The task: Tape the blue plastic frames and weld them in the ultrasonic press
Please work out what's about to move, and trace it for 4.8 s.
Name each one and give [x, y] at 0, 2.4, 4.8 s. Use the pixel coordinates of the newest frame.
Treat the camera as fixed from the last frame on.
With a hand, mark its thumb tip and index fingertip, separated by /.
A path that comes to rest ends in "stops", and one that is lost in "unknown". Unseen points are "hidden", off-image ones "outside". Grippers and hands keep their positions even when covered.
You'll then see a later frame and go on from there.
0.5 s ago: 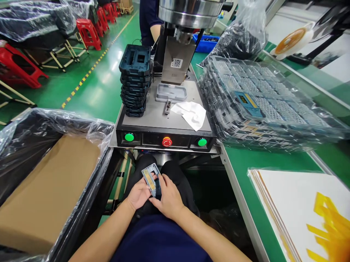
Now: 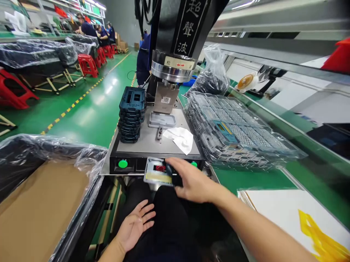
blue plastic frame: [161, 172] [163, 119] [162, 119]
left hand: [141, 219]/[147, 201] [141, 205]/[144, 197] [145, 204]/[143, 192]
right hand: [178, 186]/[165, 160] [165, 130]/[164, 125] unknown

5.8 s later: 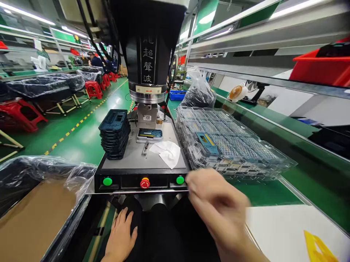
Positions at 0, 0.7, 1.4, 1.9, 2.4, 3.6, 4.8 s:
blue plastic frame: [150, 133] [148, 133] [147, 146] [144, 239] [147, 246] [140, 240] [203, 122]
left hand: [132, 226]/[132, 212] [130, 225]/[132, 212] [129, 222]/[129, 211] [137, 225]/[138, 218] [140, 232]/[138, 224] [132, 218]/[132, 214] unknown

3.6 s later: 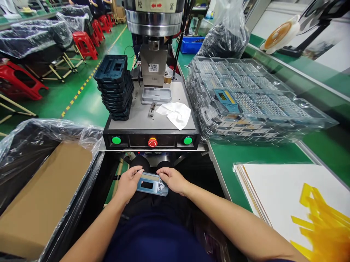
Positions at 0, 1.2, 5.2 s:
blue plastic frame: [151, 184] [227, 74] [213, 79]
blue plastic frame: [112, 68] [112, 68] [153, 191]
right hand: [159, 174]/[156, 174] [222, 81]/[239, 76] [230, 156]/[231, 154]

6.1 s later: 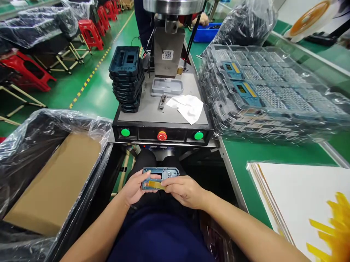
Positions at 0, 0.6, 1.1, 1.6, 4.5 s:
blue plastic frame: [160, 178] [161, 180] [156, 179] [158, 178] [169, 83]
yellow tape strip: [155, 185] [159, 189] [159, 184] [158, 182] [165, 86]
left hand: [152, 171]/[155, 173] [158, 186]/[159, 175] [155, 185]/[155, 173] [153, 179]/[154, 170] unknown
right hand: [171, 190]/[165, 193] [166, 195]/[163, 198] [175, 188]/[165, 180] [169, 190]/[164, 167] [168, 102]/[169, 95]

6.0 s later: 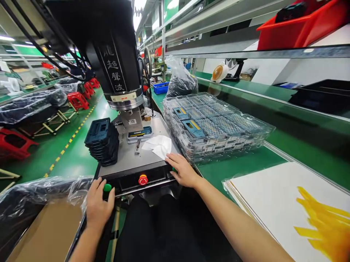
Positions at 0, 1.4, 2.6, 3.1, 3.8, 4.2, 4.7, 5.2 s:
blue plastic frame: [139, 132] [139, 132] [137, 132] [130, 135] [152, 223] [152, 229] stops
yellow tape strip: [138, 135] hidden [137, 134] hidden hidden [153, 225] [152, 224] [147, 225]
left hand: [114, 190]/[109, 180] [153, 219]/[152, 212] [151, 214]/[153, 211] [149, 213]/[150, 212] [148, 233]/[145, 212] [145, 221]/[145, 227] [144, 221]/[146, 223] [154, 225]/[134, 207]
right hand: [174, 172]/[164, 159] [153, 144]/[152, 140] [138, 134]/[140, 136] [134, 138]/[137, 138] [155, 218]/[164, 225] [161, 222]/[159, 220] [159, 222]/[158, 223] [158, 223]/[155, 226]

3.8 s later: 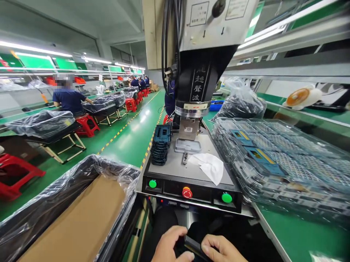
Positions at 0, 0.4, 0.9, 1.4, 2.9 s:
blue plastic frame: [195, 247] [195, 254] [195, 258] [193, 255] [192, 257]
yellow tape strip: hidden [195, 250] [194, 247] [189, 244] [192, 247]
left hand: [186, 255]/[183, 230] [187, 240]/[184, 245] [185, 238]/[184, 242] [196, 251]/[173, 217] [187, 237]/[179, 233]
right hand: [201, 243]/[208, 258] [204, 252]/[200, 249] [201, 251]/[199, 251] [200, 250]/[194, 252] outside/[193, 240]

